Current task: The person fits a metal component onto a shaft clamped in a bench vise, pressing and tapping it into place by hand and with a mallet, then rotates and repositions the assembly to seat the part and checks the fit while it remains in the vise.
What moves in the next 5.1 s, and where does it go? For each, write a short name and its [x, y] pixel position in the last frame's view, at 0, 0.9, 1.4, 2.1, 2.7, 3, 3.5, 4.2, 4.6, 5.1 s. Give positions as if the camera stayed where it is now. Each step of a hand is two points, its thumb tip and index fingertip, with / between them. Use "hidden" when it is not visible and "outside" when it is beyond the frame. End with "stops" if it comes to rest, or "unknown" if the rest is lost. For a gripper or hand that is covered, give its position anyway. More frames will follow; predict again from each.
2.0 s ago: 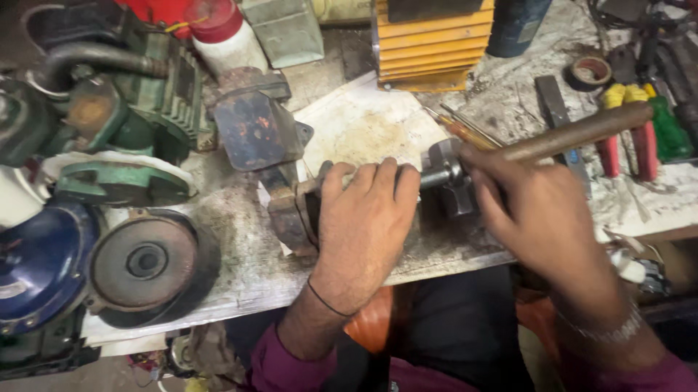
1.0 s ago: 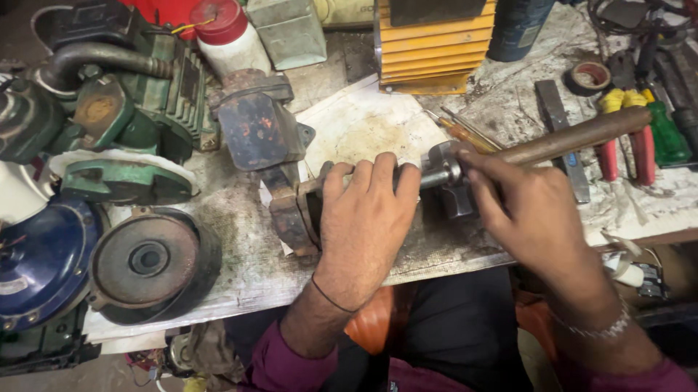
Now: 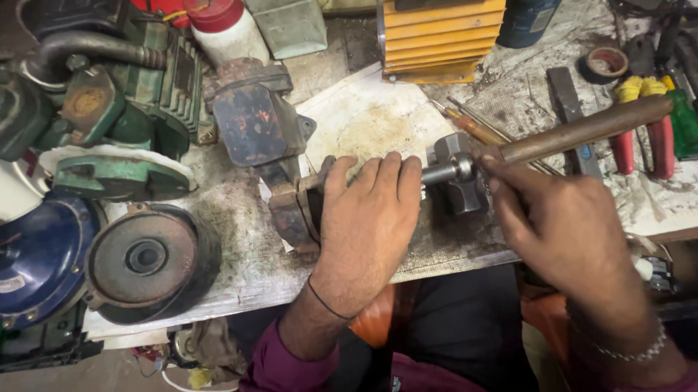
rusty flat file: [489, 169] [477, 156] [475, 153] [481, 171] [482, 168] [479, 156] [484, 165] [481, 152] [481, 150] [480, 158]
right hand: [494, 180]/[483, 148] [480, 183]/[475, 155] [482, 180]/[471, 150] [478, 187]/[470, 161] [485, 184]/[477, 161] [483, 181]/[476, 154] [479, 182]/[473, 158] [485, 177]/[477, 146] [488, 168]/[484, 146] [486, 180]/[480, 154]

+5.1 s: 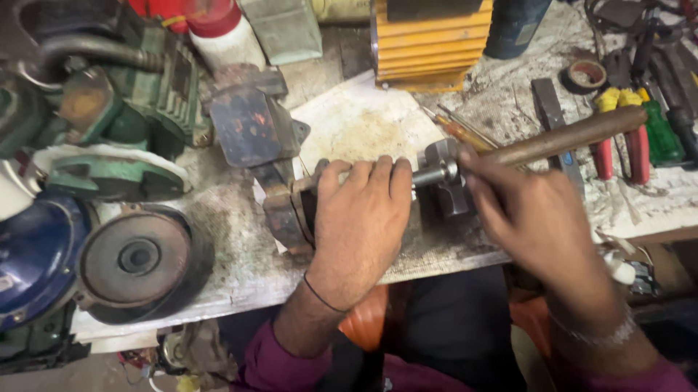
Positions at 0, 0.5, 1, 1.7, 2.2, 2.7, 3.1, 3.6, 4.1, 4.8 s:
rusty flat file: [469, 163] [471, 171] [470, 154] [476, 171] [499, 166] [486, 154] [479, 166] [475, 168] [471, 159] [467, 159]
right hand: [475, 184]/[469, 160] [471, 188]/[464, 166] [474, 168]/[472, 149] [471, 182]/[465, 157] [497, 176]/[493, 153] [489, 171]/[487, 146] [477, 191]/[477, 156] [479, 193]/[477, 163] [475, 181]/[470, 154] [472, 179]/[467, 152]

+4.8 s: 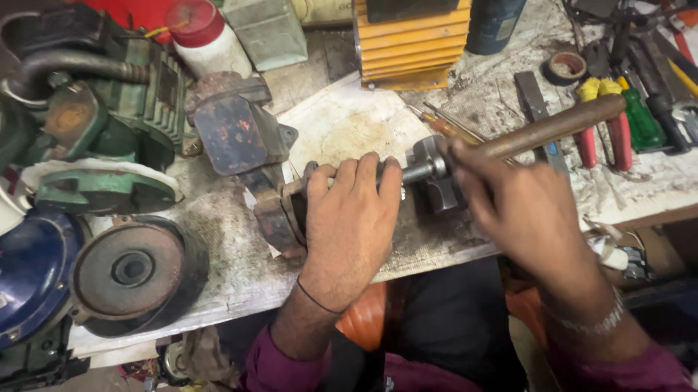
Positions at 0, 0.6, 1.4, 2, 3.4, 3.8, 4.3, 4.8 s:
rusty flat file: [456, 155] [457, 152] [462, 159] [496, 148] [454, 159] [452, 155] [463, 153] [474, 144]
left hand: [383, 195]/[389, 164] [384, 197]/[389, 164] [387, 192]/[390, 176] [387, 194]/[389, 178] [387, 194]/[395, 161] [386, 197]/[395, 161] [389, 196]/[398, 162] [391, 193]/[402, 158]
right hand: [462, 174]/[456, 148] [464, 167]/[462, 146] [468, 169]/[462, 148] [505, 165]/[503, 141] [466, 178]/[450, 143] [470, 174]/[456, 147] [478, 168]/[462, 140] [480, 151]/[481, 113]

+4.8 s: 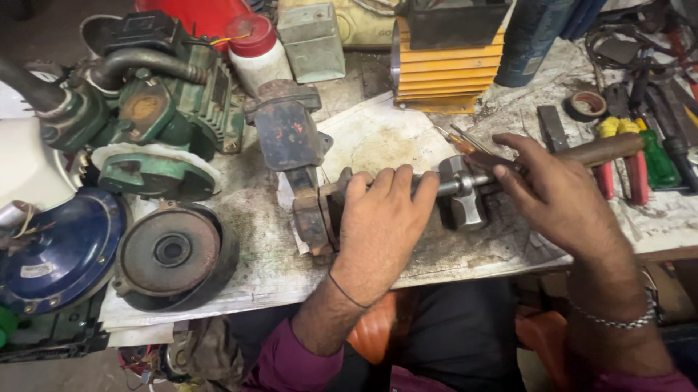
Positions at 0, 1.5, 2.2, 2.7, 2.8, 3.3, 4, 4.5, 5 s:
rusty flat file: [497, 166] [493, 170] [493, 170] [493, 170] [493, 170] [493, 170] [485, 174] [486, 184] [487, 182]
pump rotor with steel shaft and bearing: [436, 189] [430, 207] [435, 191] [426, 190] [428, 190] [427, 192] stops
left hand: [412, 206]/[426, 174] [440, 220]/[437, 197] [412, 210]/[421, 186] [403, 207]/[413, 184] [406, 205]/[415, 184] [405, 210]/[415, 187] [411, 210]/[423, 182] stops
right hand: [498, 176]/[502, 140] [483, 301]/[478, 283] [536, 338]/[535, 316] [659, 301]/[665, 280] [677, 294]/[688, 275] [551, 206]/[559, 173] [498, 194]/[494, 165] [484, 220]/[489, 178] [493, 212]/[511, 174]

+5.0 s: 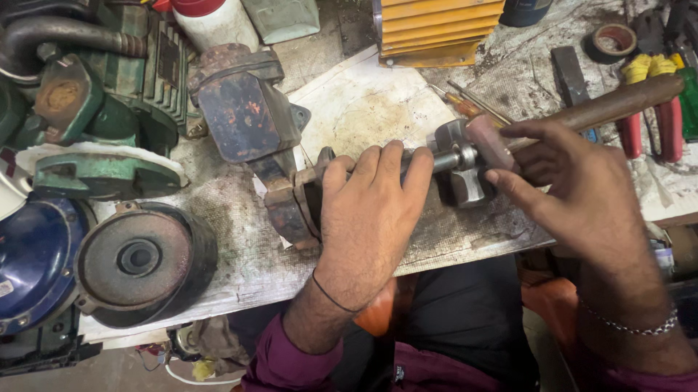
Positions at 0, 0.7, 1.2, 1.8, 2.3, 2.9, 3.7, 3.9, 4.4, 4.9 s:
rusty flat file: [492, 147] [490, 146] [479, 141] [476, 143] [476, 141] [485, 149] stops
left hand: [406, 185]/[417, 157] [405, 188]/[416, 149] [401, 188]/[407, 145] [400, 182]/[407, 141] [401, 184]/[407, 144] [405, 187]/[412, 146] [410, 197]/[399, 143] [410, 199]/[402, 144] [408, 185]/[403, 146] [407, 185]/[403, 153]
right hand: [498, 177]/[518, 133] [491, 178]/[490, 128] [486, 171]/[476, 137] [486, 165]/[480, 141] [487, 170]/[484, 147] [484, 164]/[478, 139] [498, 166]/[487, 148] [486, 172]/[481, 149] [485, 156]/[478, 139] [491, 163]/[483, 142]

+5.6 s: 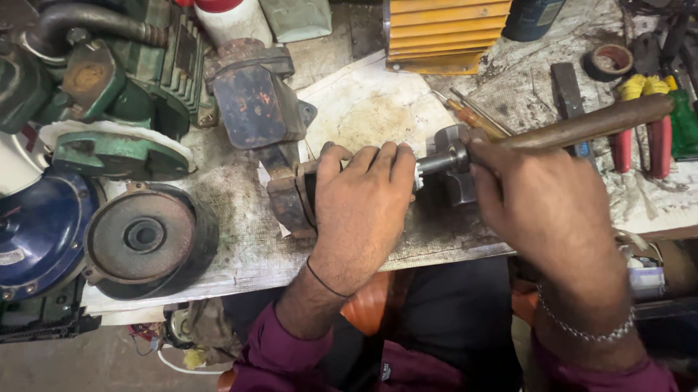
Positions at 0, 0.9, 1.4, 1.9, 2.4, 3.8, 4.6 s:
left hand: [406, 190]/[403, 152] [407, 190]/[404, 153] [409, 192]/[404, 153] [407, 191]/[403, 151] [410, 188]/[405, 154] [390, 186]/[402, 163] [397, 181]/[402, 164]

